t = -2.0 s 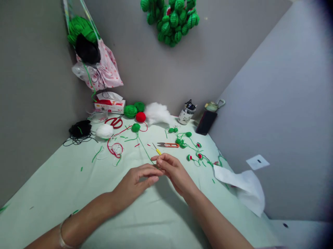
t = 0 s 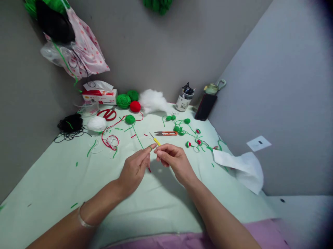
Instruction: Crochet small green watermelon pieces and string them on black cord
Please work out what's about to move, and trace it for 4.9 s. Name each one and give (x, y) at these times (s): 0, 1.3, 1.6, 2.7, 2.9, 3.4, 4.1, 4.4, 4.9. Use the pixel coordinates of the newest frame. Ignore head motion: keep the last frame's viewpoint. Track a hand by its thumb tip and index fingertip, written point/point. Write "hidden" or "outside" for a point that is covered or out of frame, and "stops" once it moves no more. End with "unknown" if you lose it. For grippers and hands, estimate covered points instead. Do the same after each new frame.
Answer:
orange thread snips: (166, 133) (166, 133) (166, 133) (166, 133) (166, 133) (166, 133) (166, 133) (166, 133) (159, 133)
metal yarn needle: (155, 148) (154, 149) (154, 150) (153, 149) (153, 147) (146, 150) (142, 151) (137, 146) (139, 143)
green yarn strand: (140, 143) (142, 145) (142, 145) (152, 154) (152, 152) (151, 149) (149, 149) (145, 145) (131, 134)
left hand: (149, 156)/(156, 145) (150, 157)/(156, 145) (151, 157)/(157, 146) (148, 158)/(157, 146) (147, 158)/(157, 146) (149, 150)/(150, 149) (146, 152)/(145, 155) (137, 145)/(134, 147) (139, 145)/(142, 144)
right hand: (157, 152)/(155, 153) (155, 153)/(151, 156) (154, 154)/(150, 156) (154, 152)/(153, 155) (154, 151)/(154, 155) (155, 151)/(154, 154) (155, 153)/(152, 155) (155, 152)/(154, 155) (164, 137)/(161, 139)

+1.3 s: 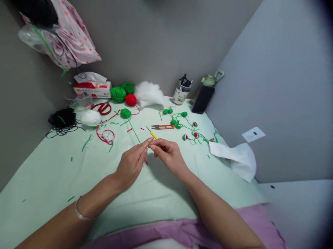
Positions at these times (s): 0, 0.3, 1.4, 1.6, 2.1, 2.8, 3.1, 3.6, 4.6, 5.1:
orange thread snips: (163, 127) (163, 127) (163, 127) (163, 127) (163, 127) (163, 127) (163, 127) (156, 126) (124, 118) (135, 131)
metal yarn needle: (150, 142) (150, 142) (149, 142) (149, 140) (142, 143) (138, 144) (132, 138) (134, 136) (86, 113) (132, 135)
green yarn strand: (137, 138) (137, 137) (149, 147) (149, 145) (147, 142) (145, 141) (140, 137) (126, 127) (102, 121) (127, 147)
left hand: (146, 150)/(152, 138) (147, 150)/(153, 138) (144, 150)/(154, 138) (144, 151)/(153, 139) (145, 142)/(146, 141) (142, 145)/(141, 147) (132, 138)/(129, 140) (135, 137)/(138, 136) (90, 117)/(91, 118) (132, 135)/(134, 138)
right hand: (151, 145)/(147, 148) (150, 146)/(147, 149) (149, 144)/(149, 147) (150, 144)/(150, 147) (151, 144)/(150, 147) (151, 146)/(148, 147) (151, 144)/(151, 147) (161, 130)/(157, 132) (126, 119)/(127, 120) (137, 131)/(132, 128)

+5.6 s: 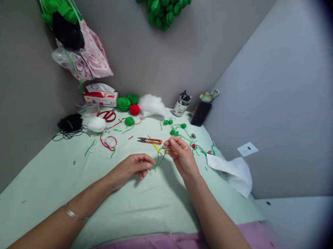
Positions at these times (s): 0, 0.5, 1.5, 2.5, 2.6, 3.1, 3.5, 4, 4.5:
metal yarn needle: (166, 145) (160, 145) hidden hidden hidden (155, 159) (157, 159) (157, 160) (156, 164)
green yarn strand: (160, 158) (154, 159) (186, 161) (155, 169) (152, 172) (156, 167) (156, 166) (155, 168) (153, 176)
small crocheted watermelon piece: (184, 148) (184, 148) (184, 148) (151, 159) (149, 161) (149, 159) (150, 160) (150, 161) (153, 165)
left hand: (153, 165)/(155, 165) (159, 169)/(156, 170) (155, 163)/(154, 165) (153, 162)/(151, 157) (154, 163)/(151, 159) (153, 160)/(151, 158) (153, 161)/(154, 159) (153, 161)/(154, 160) (155, 165)/(156, 167)
right hand: (170, 140)/(170, 142) (165, 144)/(164, 145) (186, 148)/(186, 147) (154, 159)/(156, 163) (153, 160)/(156, 165) (161, 155)/(156, 145) (162, 156)/(157, 159) (163, 156)/(159, 159) (159, 162)/(157, 165)

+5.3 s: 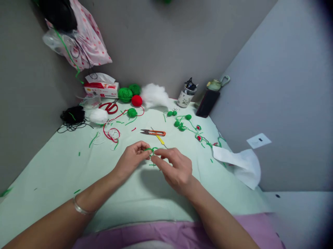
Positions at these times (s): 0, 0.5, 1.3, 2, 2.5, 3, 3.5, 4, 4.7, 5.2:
metal yarn needle: (151, 155) hidden hidden (160, 151) (160, 154) hidden hidden hidden hidden hidden
green yarn strand: (153, 163) (170, 156) (165, 169) (162, 163) (161, 165) (159, 165) (177, 143) (176, 141) (157, 156) (151, 159)
small crocheted watermelon piece: (150, 150) (143, 142) (147, 143) (155, 153) (157, 157) (150, 152) (143, 142) (142, 141) (151, 150) (153, 150)
left hand: (153, 152)/(151, 151) (147, 141)/(144, 141) (149, 144)/(146, 141) (156, 153)/(156, 152) (157, 155)/(159, 156) (156, 152)/(152, 151) (146, 142)/(143, 140) (145, 141)/(142, 139) (154, 151)/(146, 149) (154, 150)/(147, 150)
right hand: (161, 158)/(150, 160) (198, 163)/(195, 167) (184, 152)/(180, 156) (169, 148)/(161, 153) (165, 154)/(159, 155) (160, 157)/(153, 158) (215, 131)/(212, 135) (208, 129)/(208, 124) (161, 153)/(154, 151) (158, 153)/(159, 154)

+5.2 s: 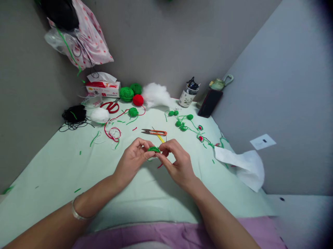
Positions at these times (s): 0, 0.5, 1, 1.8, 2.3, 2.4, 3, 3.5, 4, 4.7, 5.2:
metal yarn needle: hidden hidden hidden hidden (161, 149) (160, 149) (160, 151) (158, 149) (181, 139) (215, 123) (164, 154)
green yarn strand: (151, 159) (153, 159) (154, 159) (160, 157) (162, 154) (161, 154) (161, 157) (156, 161) (155, 165) (176, 145) (158, 165)
small crocheted watermelon piece: (154, 149) (154, 150) (154, 151) (155, 152) (154, 152) (155, 153) (155, 154) (154, 152) (149, 154) (151, 159) (158, 157)
left hand: (155, 150)/(148, 150) (156, 153)/(149, 152) (156, 153)/(149, 152) (157, 152)/(156, 150) (155, 151)/(156, 152) (155, 151)/(156, 152) (156, 152)/(157, 154) (156, 152)/(156, 152) (156, 158)/(154, 156) (155, 164)/(153, 161) (159, 159)/(161, 157)
right hand: (159, 153)/(160, 154) (160, 153)/(157, 152) (160, 154)/(155, 152) (163, 149)/(159, 147) (169, 146)/(163, 148) (170, 146)/(162, 148) (167, 149)/(160, 151) (163, 150)/(157, 149) (162, 155)/(154, 157) (208, 127)/(207, 130) (168, 151)/(165, 153)

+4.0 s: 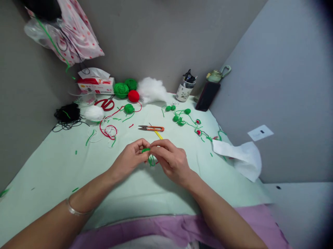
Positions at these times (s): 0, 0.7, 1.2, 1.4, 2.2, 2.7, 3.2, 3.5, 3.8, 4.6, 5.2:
metal yarn needle: (177, 133) (211, 115) (160, 149) (160, 149) (158, 151) (163, 148) (168, 144) (187, 125) (159, 148) (159, 148) (156, 151)
green yarn strand: (152, 161) (172, 140) (154, 161) (154, 160) (154, 160) (152, 161) (160, 150) (170, 138) (154, 158) (154, 160) (152, 160)
small crocheted watermelon piece: (146, 150) (147, 155) (154, 153) (154, 153) (154, 153) (153, 152) (153, 154) (152, 152) (153, 152) (154, 153) (155, 155)
left hand: (152, 154)/(150, 152) (152, 160)/(150, 157) (155, 154)/(158, 152) (154, 153)/(156, 152) (154, 153)/(157, 153) (153, 152)/(152, 150) (156, 155)/(151, 153) (156, 153)/(152, 151) (155, 153)/(156, 150) (154, 152)/(155, 151) (154, 153)/(155, 153)
right hand: (158, 151)/(150, 153) (204, 120)/(203, 123) (164, 146)/(161, 148) (166, 146)/(161, 148) (164, 148)/(160, 151) (158, 150)/(153, 147) (177, 134)/(176, 137) (192, 125)/(190, 124) (166, 145)/(160, 147) (167, 144)/(161, 147) (161, 148)/(156, 152)

